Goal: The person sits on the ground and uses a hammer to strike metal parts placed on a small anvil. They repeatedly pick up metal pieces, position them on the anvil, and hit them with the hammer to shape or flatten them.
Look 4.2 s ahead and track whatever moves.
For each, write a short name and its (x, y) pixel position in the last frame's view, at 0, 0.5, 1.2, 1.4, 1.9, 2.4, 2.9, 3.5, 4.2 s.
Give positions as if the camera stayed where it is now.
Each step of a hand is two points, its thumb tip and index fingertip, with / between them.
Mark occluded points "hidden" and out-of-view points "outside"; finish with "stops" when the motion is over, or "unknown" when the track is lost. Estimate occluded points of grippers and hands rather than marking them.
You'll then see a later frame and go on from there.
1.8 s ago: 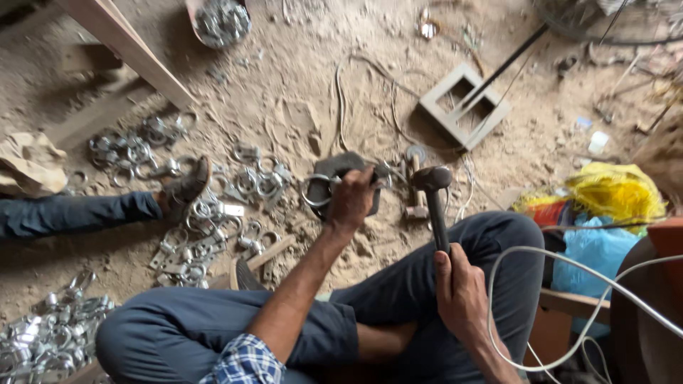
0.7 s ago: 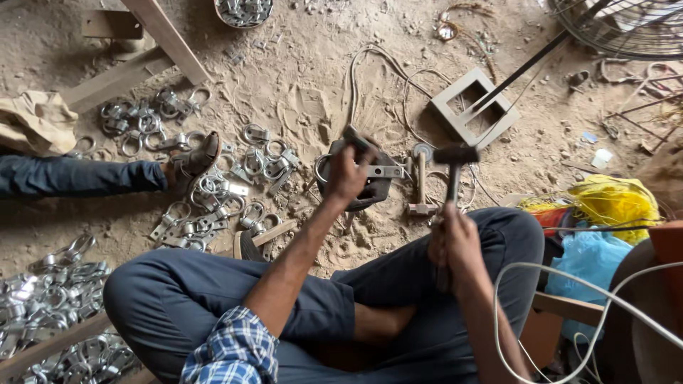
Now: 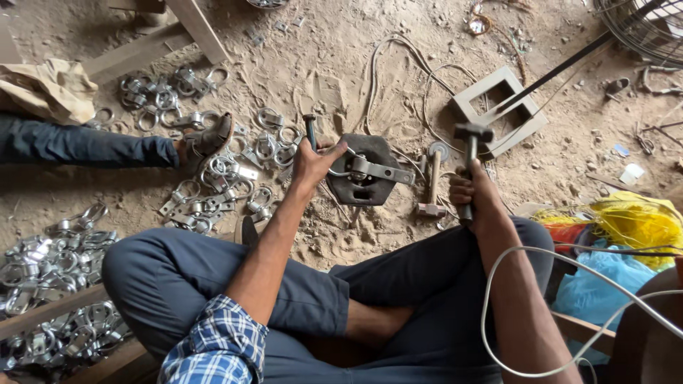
dark steel hammer: (471, 158) (466, 157) (483, 156) (483, 157) (484, 155) (473, 148) (472, 143) (469, 142) (463, 135)
dark metal punch: (312, 133) (358, 143) (408, 170) (411, 192) (374, 150) (310, 151) (315, 148) (322, 146) (344, 150)
steel strap with ring: (367, 167) (385, 174) (374, 175) (379, 173) (390, 175) (364, 161) (362, 154) (364, 153) (367, 160)
left hand: (343, 143)/(328, 143) (375, 152)/(353, 150) (393, 166)/(387, 171) (392, 174)/(388, 182) (381, 162)/(380, 173) (329, 154)/(333, 151) (332, 152)/(332, 150) (335, 152)/(336, 151) (350, 159)/(345, 156)
right hand: (475, 160)/(464, 172) (467, 152)/(459, 170) (480, 147)/(475, 166) (482, 146)/(476, 165) (484, 143)/(477, 163) (481, 141)/(474, 160) (483, 140)/(472, 158) (481, 139)/(470, 159) (471, 148)/(457, 166)

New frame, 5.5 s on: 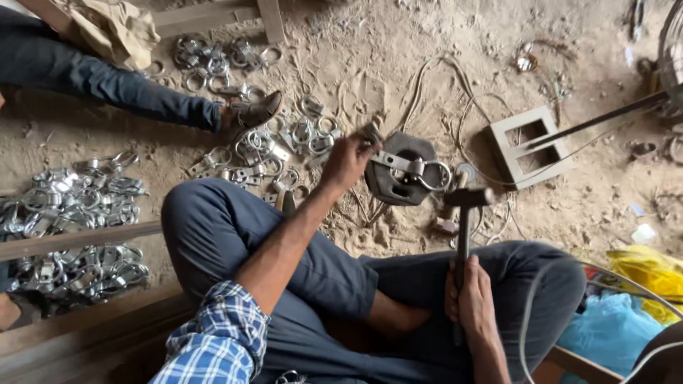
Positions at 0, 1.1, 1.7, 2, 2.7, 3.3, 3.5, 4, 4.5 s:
dark steel hammer: (464, 233) (461, 221) (450, 185) (510, 214) (468, 217) (496, 169) (486, 187) (457, 242) (450, 234)
dark metal punch: (369, 139) (399, 148) (398, 152) (383, 141) (381, 141) (395, 160) (394, 164) (372, 137) (370, 136)
steel strap with ring: (410, 166) (421, 169) (418, 179) (421, 163) (423, 167) (419, 179) (420, 183) (421, 168) (419, 162)
left hand: (383, 146)/(382, 143) (400, 156)/(398, 146) (400, 159)/(397, 146) (391, 144)/(391, 149) (391, 149)/(391, 146) (399, 166)/(397, 158) (400, 168)/(396, 162) (384, 145)/(382, 149) (384, 146)/(384, 142)
right hand: (475, 257)/(451, 268) (455, 251)/(451, 262) (436, 232)/(435, 228) (486, 248)/(471, 250) (467, 233)/(448, 232) (476, 214)/(471, 207) (474, 207)/(466, 204) (458, 259)/(439, 270) (453, 249)/(435, 260)

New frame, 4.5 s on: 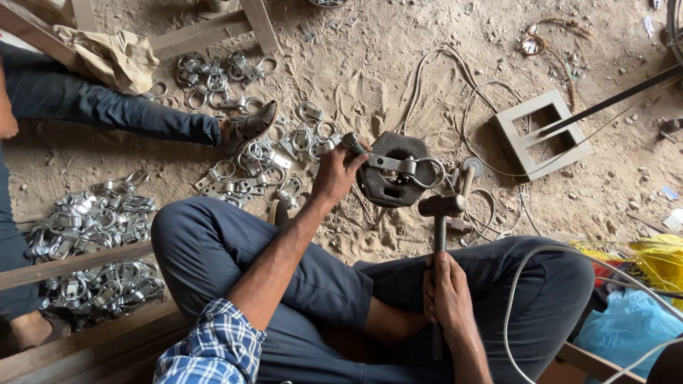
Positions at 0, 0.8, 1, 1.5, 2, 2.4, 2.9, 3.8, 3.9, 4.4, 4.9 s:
dark steel hammer: (440, 238) (438, 239) (431, 238) (544, 196) (436, 231) (450, 227) (437, 222) (449, 240) (453, 242) (444, 241) (454, 240)
dark metal punch: (351, 146) (363, 151) (375, 153) (380, 161) (361, 149) (356, 143) (372, 146) (365, 160) (354, 156) outside (328, 381)
left hand: (366, 155)/(367, 150) (373, 158)/(373, 153) (378, 161)/(376, 154) (385, 167)/(380, 163) (371, 152)/(371, 145) (370, 150)/(364, 148) (377, 155)/(373, 148) (371, 166)/(371, 164) (364, 162)/(359, 164) outside/(306, 380) (420, 196)/(417, 187)
right hand: (443, 253)/(427, 266) (443, 254)/(425, 267) (432, 255)/(420, 272) (473, 208)/(462, 205) (447, 243)/(427, 259) (455, 240)/(439, 260) (440, 240)/(427, 259) (452, 256)/(439, 272) (455, 255)/(439, 272) (449, 256)/(433, 274) (459, 255)/(439, 269)

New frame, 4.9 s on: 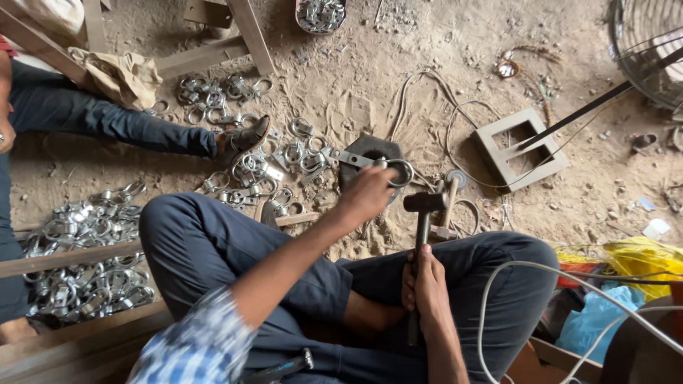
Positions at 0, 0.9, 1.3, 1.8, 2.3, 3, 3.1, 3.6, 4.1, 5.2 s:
dark steel hammer: (422, 233) (418, 230) (412, 210) (386, 183) (428, 155) (392, 179) (388, 181) (419, 189) (406, 175) (446, 141)
steel strap with ring: (371, 164) (353, 158) (358, 173) (358, 169) (370, 166) (367, 173) (362, 175) (359, 161) (353, 168) (359, 175)
left hand: (392, 193)/(390, 185) (317, 160)/(316, 152) (320, 168)/(327, 172) (325, 168)/(331, 171) (333, 165)/(339, 170) (333, 173)/(336, 179) (331, 172)/(333, 180) (338, 160)/(325, 170) (332, 170)/(322, 162) (329, 164)/(326, 164)
right hand: (426, 246)/(408, 261) (422, 244)/(406, 260) (413, 228)/(402, 241) (384, 197)/(378, 209) (421, 185)/(406, 191) (396, 193)/(387, 207) (387, 202)/(380, 218) (422, 212)/(413, 232) (420, 191)/(429, 209) (462, 154)/(466, 161)

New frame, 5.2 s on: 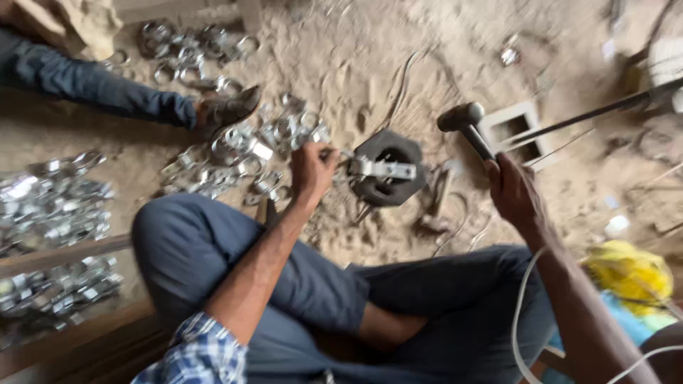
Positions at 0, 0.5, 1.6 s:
dark steel hammer: (477, 143) (449, 161) (482, 159)
right hand: (494, 160)/(495, 167) (468, 183)/(474, 183) (481, 172)/(483, 176)

